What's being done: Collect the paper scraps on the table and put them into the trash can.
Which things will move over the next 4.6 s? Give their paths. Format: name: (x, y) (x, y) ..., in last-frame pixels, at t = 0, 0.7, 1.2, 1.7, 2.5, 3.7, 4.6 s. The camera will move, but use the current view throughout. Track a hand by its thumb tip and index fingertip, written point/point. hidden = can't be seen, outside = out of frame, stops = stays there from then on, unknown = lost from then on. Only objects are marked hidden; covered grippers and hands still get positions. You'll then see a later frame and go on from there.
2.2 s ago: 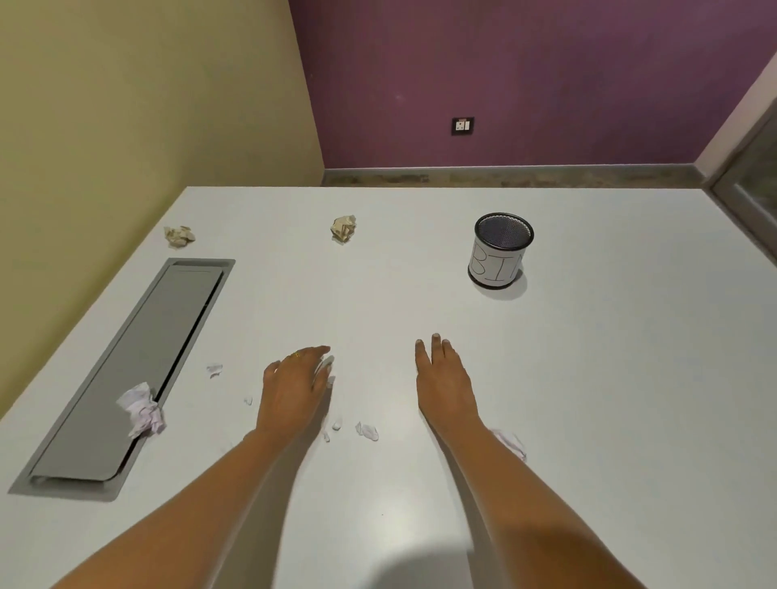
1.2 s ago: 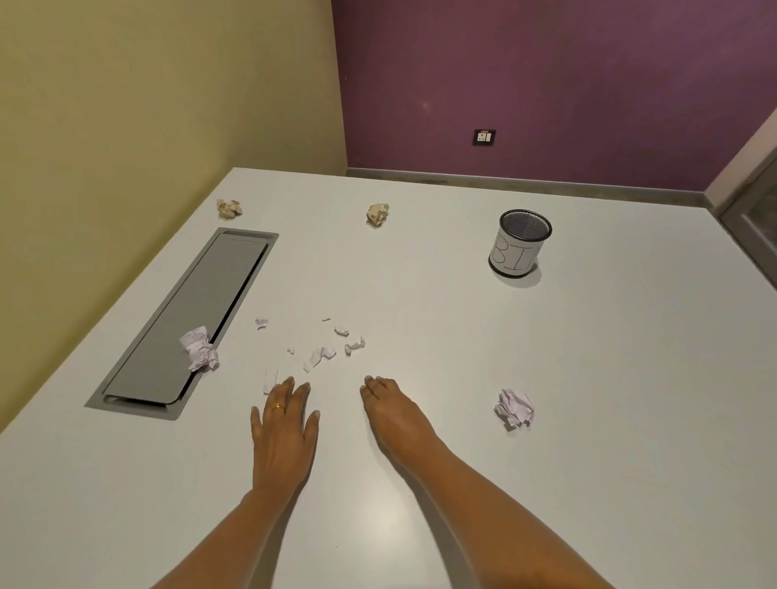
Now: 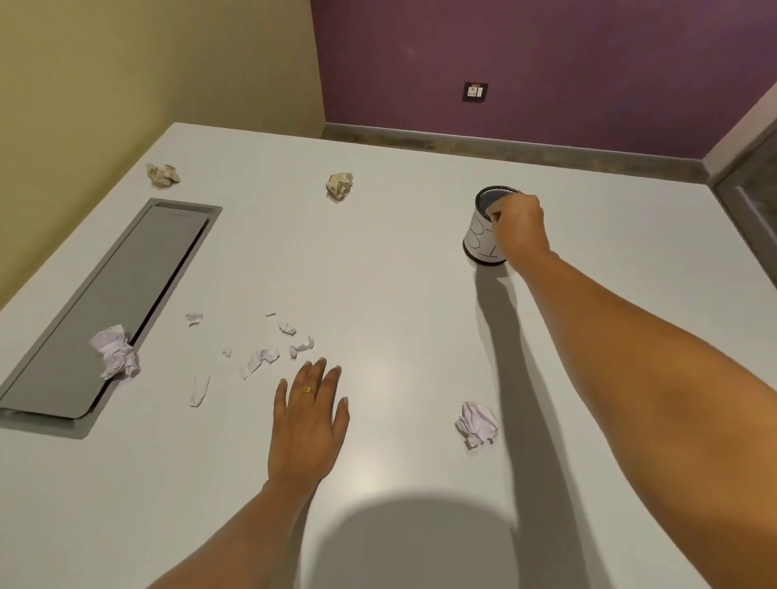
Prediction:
white paper scraps: (260, 361) (260, 361) (260, 361) (260, 361) (280, 353) hidden hidden
left hand: (340, 397)/(334, 373) (338, 398)/(333, 375) (337, 402)/(330, 377) (332, 395)/(330, 369) (265, 358)/(266, 352) (479, 177)/(487, 178) (421, 264)/(434, 256)
right hand: (503, 213)/(492, 215) (465, 213)/(455, 208) (288, 349)/(274, 320) (333, 339)/(328, 351) (354, 352)/(349, 348) (521, 193)/(516, 188) (480, 254)/(465, 244)

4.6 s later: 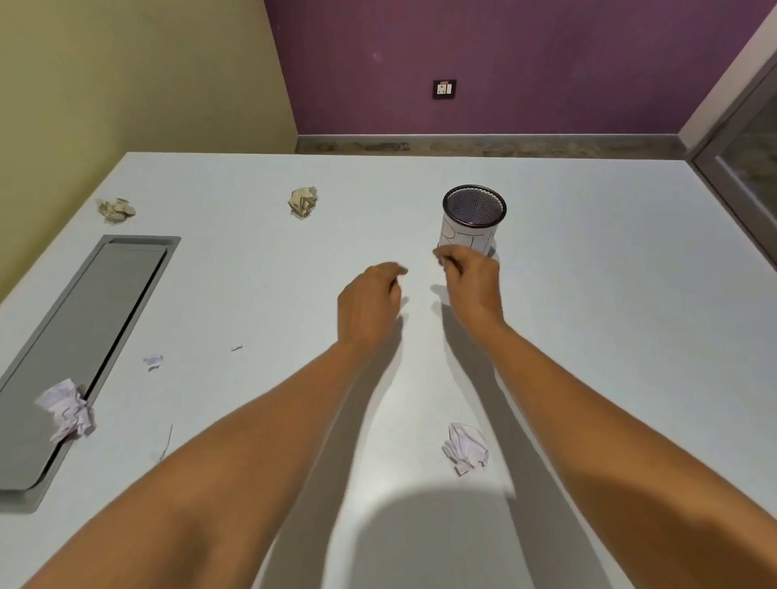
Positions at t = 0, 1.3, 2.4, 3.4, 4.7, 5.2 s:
white paper scraps: (153, 362) (153, 362) (182, 380) hidden hidden hidden
left hand: (389, 279)/(403, 268) (119, 443)/(121, 422) (181, 390)/(182, 359) (282, 350)/(294, 343) (466, 152)/(461, 175) (439, 193)/(432, 211)
right hand: (450, 260)/(434, 252) (246, 379)/(228, 337) (261, 392)/(233, 411) (375, 361)/(358, 357) (493, 188)/(485, 187) (500, 209)/(475, 190)

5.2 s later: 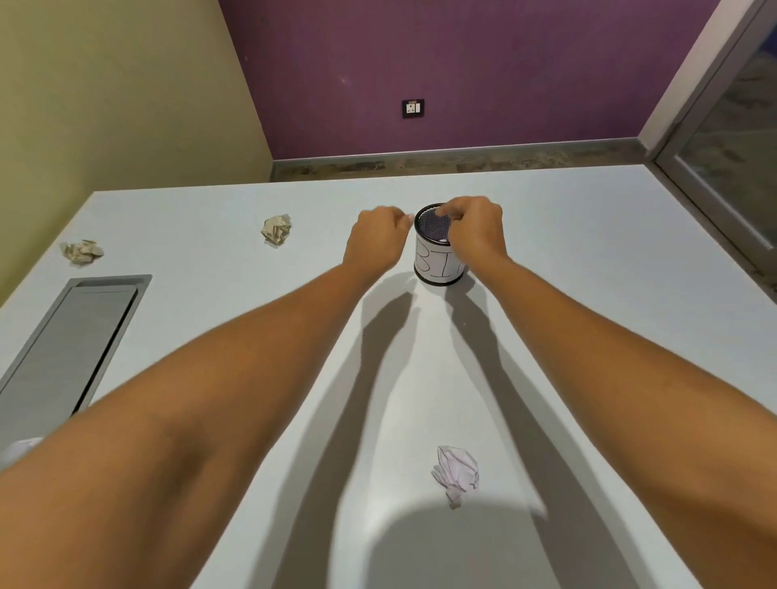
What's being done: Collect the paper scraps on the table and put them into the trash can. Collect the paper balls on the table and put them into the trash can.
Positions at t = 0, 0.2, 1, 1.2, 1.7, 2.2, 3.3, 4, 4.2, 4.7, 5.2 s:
left hand: (407, 215)/(402, 233) (403, 299)/(405, 300) (354, 461)/(336, 423) (354, 461)/(337, 423) (354, 459)/(336, 425) (335, 396)/(322, 373) (318, 372)/(295, 348) (305, 365)/(283, 338) (251, 345)/(227, 325) (231, 321)/(207, 303) (233, 321)/(208, 303)
right hand: (469, 226)/(443, 209) (456, 276)/(435, 267) (423, 483)/(422, 448) (440, 469)/(423, 466) (401, 436)/(393, 454) (414, 357)/(429, 417) (449, 236)/(459, 191) (360, 339)/(368, 316) (338, 323)/(347, 302) (276, 275)/(277, 248) (262, 249)/(263, 210)

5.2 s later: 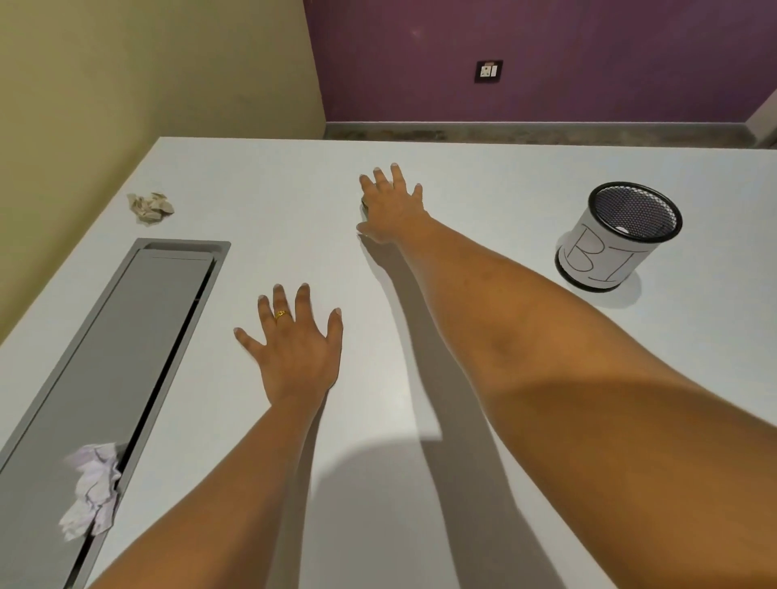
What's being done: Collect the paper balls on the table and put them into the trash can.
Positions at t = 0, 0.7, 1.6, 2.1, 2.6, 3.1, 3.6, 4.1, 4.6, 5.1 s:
crumpled brown paper ball: hidden hidden (529, 340) (562, 348) (580, 285) (599, 212) (619, 220) (635, 226) stops
left hand: (332, 311)/(300, 285) (331, 318)/(302, 295) (439, 372)/(398, 337) (440, 371)/(398, 338) (439, 371)/(397, 338) (437, 372)/(398, 340) (438, 373)/(396, 342) (438, 376)/(398, 341) (420, 458)/(395, 403) outside/(275, 552)
right hand: (362, 223)/(366, 173) (427, 269)/(408, 270) (530, 331)/(525, 322) (577, 311)/(576, 340) (567, 307)/(567, 339) (567, 209)/(603, 204) (573, 216)/(627, 181) (517, 365)/(529, 330) (501, 453)/(528, 399) (429, 548)/(447, 478)

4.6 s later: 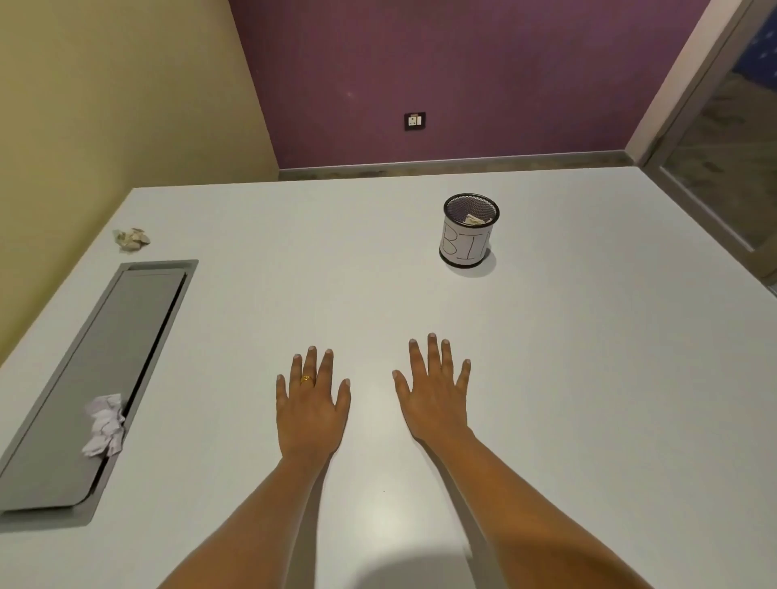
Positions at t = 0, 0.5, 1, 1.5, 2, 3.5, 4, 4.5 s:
crumpled white paper ball: (104, 425) (104, 425) (104, 425) (104, 425) (97, 452) hidden hidden hidden
left hand: (344, 379)/(326, 349) (260, 481)/(244, 446) (88, 575)/(50, 555) (90, 574)/(53, 557) (77, 574)/(53, 558) (192, 494)/(204, 496) (316, 436)/(298, 411) (355, 388)/(339, 369)
right hand: (398, 370)/(416, 336) (349, 430)/(363, 390) (210, 492)/(209, 433) (110, 455)/(98, 410) (103, 452)/(99, 428) (317, 425)/(309, 427) (377, 407)/(417, 442) (421, 360)/(447, 399)

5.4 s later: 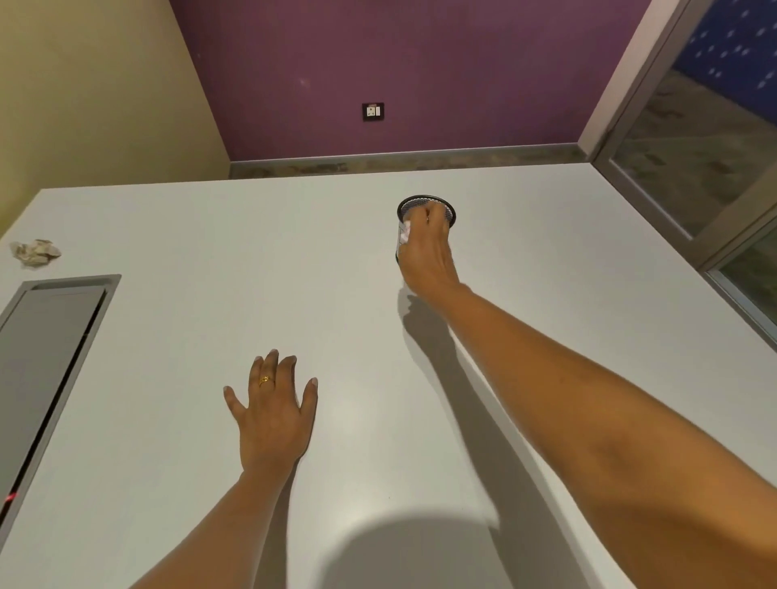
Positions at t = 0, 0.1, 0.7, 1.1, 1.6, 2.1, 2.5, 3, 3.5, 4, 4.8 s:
crumpled white paper ball: (406, 231) (413, 208) (413, 207) (420, 218) (420, 218) (420, 218) (420, 218) (420, 218) hidden hidden hidden
crumpled brown paper ball: (35, 253) (35, 253) (35, 253) (35, 253) (35, 253) (35, 253) (35, 253) (35, 253) (35, 253) (24, 254) (81, 274)
left hand: (308, 383)/(291, 364) (309, 384)/(290, 365) (311, 382)/(292, 366) (311, 381)/(292, 366) (308, 384)/(290, 363) (178, 382)/(151, 362) (51, 387)/(20, 371) (51, 379)/(20, 361) (54, 378)/(23, 360) (43, 377)/(20, 358) (54, 377)/(24, 361)
right hand: (419, 238)/(410, 224) (423, 223)/(415, 194) (406, 226)/(416, 206) (392, 229)/(413, 215) (361, 312)/(366, 284) (292, 349)/(308, 328) (202, 346)/(218, 321) (105, 317)/(118, 290) (27, 275)/(14, 243) (49, 274)/(17, 238) (90, 267)/(75, 264)

